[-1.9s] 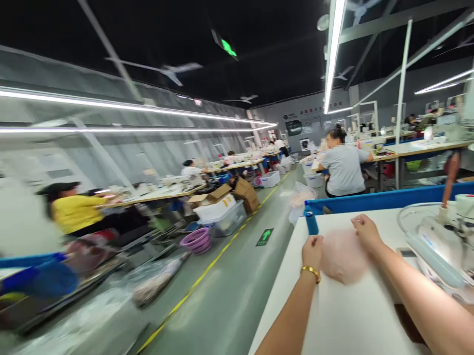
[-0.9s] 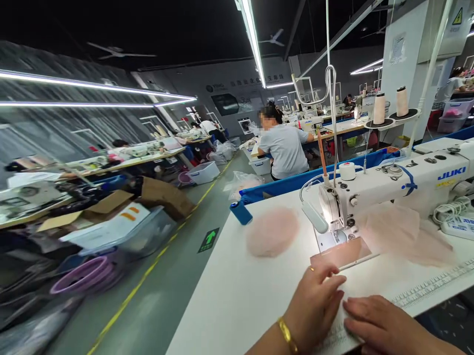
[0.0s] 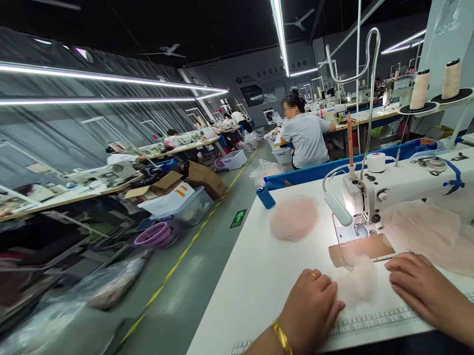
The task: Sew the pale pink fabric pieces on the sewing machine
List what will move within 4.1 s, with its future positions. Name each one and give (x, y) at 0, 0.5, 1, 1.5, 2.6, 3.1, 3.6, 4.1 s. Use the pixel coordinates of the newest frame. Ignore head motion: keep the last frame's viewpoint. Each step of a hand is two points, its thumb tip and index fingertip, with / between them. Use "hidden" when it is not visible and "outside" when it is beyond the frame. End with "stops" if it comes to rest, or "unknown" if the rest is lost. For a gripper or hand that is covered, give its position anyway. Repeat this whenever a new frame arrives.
sheer pale pink fabric piece: (357, 282) (343, 299) (339, 301) (328, 304) (366, 283) stops
left hand: (340, 304)/(337, 299) (334, 283)/(331, 285) (347, 273)/(352, 250) (323, 288)/(339, 275) (368, 270)/(360, 267) (360, 254)/(359, 261) (360, 254)/(359, 258) (361, 256)/(353, 254)
right hand: (394, 287)/(388, 286) (347, 287)/(336, 274) (354, 292)/(356, 292) (338, 302)/(334, 311) (365, 264)/(366, 263) (363, 250)/(368, 254) (358, 248)/(364, 257) (357, 247)/(362, 256)

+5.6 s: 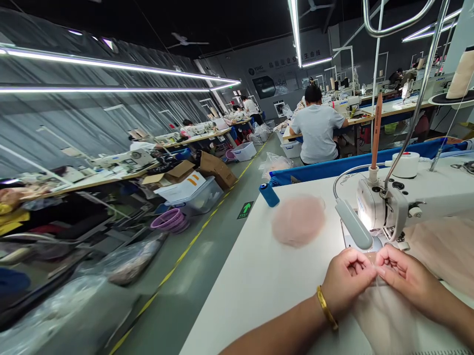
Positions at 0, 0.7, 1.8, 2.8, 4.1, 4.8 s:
left hand: (380, 273)/(370, 276) (380, 280)/(371, 272) (375, 271)/(376, 271) (381, 280)/(370, 276) (369, 271)/(369, 264) (374, 273)/(375, 274)

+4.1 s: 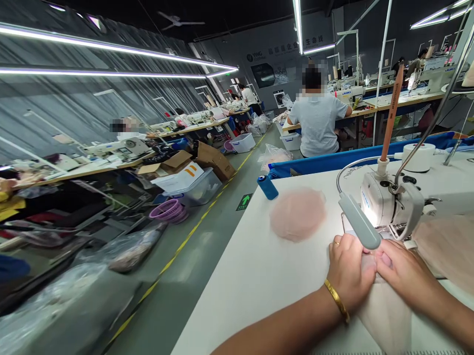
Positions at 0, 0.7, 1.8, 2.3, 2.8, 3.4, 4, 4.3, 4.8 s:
sheer pale pink fabric piece: (384, 302) (386, 299) (385, 286) (385, 281) (380, 245) (383, 274) (382, 268) (379, 262) (379, 249)
left hand: (370, 267)/(370, 260) (375, 269)/(376, 270) (380, 267)/(374, 255) (370, 292)/(368, 280) (365, 254)/(371, 257) (384, 279)/(376, 282) (372, 275)/(369, 280) (369, 266)/(368, 267) (367, 255)/(375, 258)
right hand: (376, 256)/(383, 266) (384, 258)/(375, 263) (388, 251)/(370, 237) (398, 303)/(387, 278) (397, 241)/(391, 241) (394, 277)/(395, 285) (395, 275)/(396, 281) (393, 271)/(388, 270) (391, 250)/(380, 249)

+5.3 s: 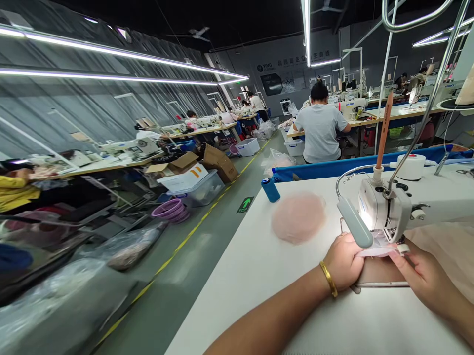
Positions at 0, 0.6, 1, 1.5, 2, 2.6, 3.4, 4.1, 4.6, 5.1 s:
sheer pale pink fabric piece: (378, 248) (379, 267) (377, 266) (374, 263) (373, 259) (373, 258) (373, 277) (375, 277) (374, 273) (376, 269)
left hand: (361, 255)/(372, 260) (363, 281)/(369, 282) (360, 275)/(367, 280) (364, 272)/(367, 275) (362, 263)/(364, 265) (361, 255)/(362, 258) (383, 309)/(361, 285) (371, 280)/(369, 273) stops
right hand: (391, 252)/(385, 257) (389, 278)/(391, 287) (389, 277)/(388, 280) (388, 277)/(376, 273) (389, 268)/(376, 264) (386, 263)/(375, 253) (387, 277)/(369, 264) (389, 276)/(376, 277) (391, 274)/(382, 277) (394, 268)/(382, 270)

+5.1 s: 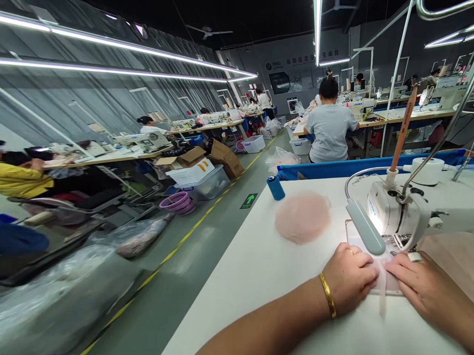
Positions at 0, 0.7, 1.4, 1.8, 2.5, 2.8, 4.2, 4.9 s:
sheer pale pink fabric piece: (381, 275) (379, 272) (385, 269) (383, 269) (380, 262) (379, 268) (361, 250) (350, 298)
left hand: (375, 283)/(375, 277) (369, 291)/(377, 262) (373, 283)/(376, 286) (376, 291)/(380, 296) (375, 272)/(375, 275) (369, 281)/(375, 287) (358, 270)/(355, 257) (349, 268)/(340, 249)
right hand: (400, 275)/(387, 276) (391, 285)/(392, 293) (396, 289)/(391, 295) (395, 293)/(397, 300) (388, 275)/(382, 280) (391, 282)/(382, 284) (382, 265)/(366, 257) (385, 337)/(360, 336)

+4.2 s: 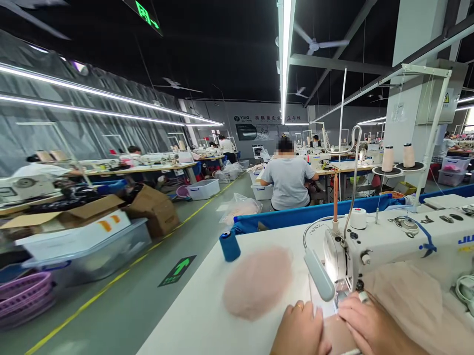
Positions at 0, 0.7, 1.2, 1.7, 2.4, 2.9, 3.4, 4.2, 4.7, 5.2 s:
sheer pale pink fabric piece: (330, 312) outside (333, 346) (341, 340) (349, 344) (348, 348) (346, 348) outside outside outside
left hand: (329, 345)/(325, 324) (318, 343)/(306, 318) (320, 326)/(321, 336) unknown
right hand: (351, 325)/(334, 319) outside outside (344, 339)/(357, 348) (350, 337)/outside (351, 341)/outside (350, 341)/outside outside (349, 321)/(356, 333) (358, 329)/(344, 326)

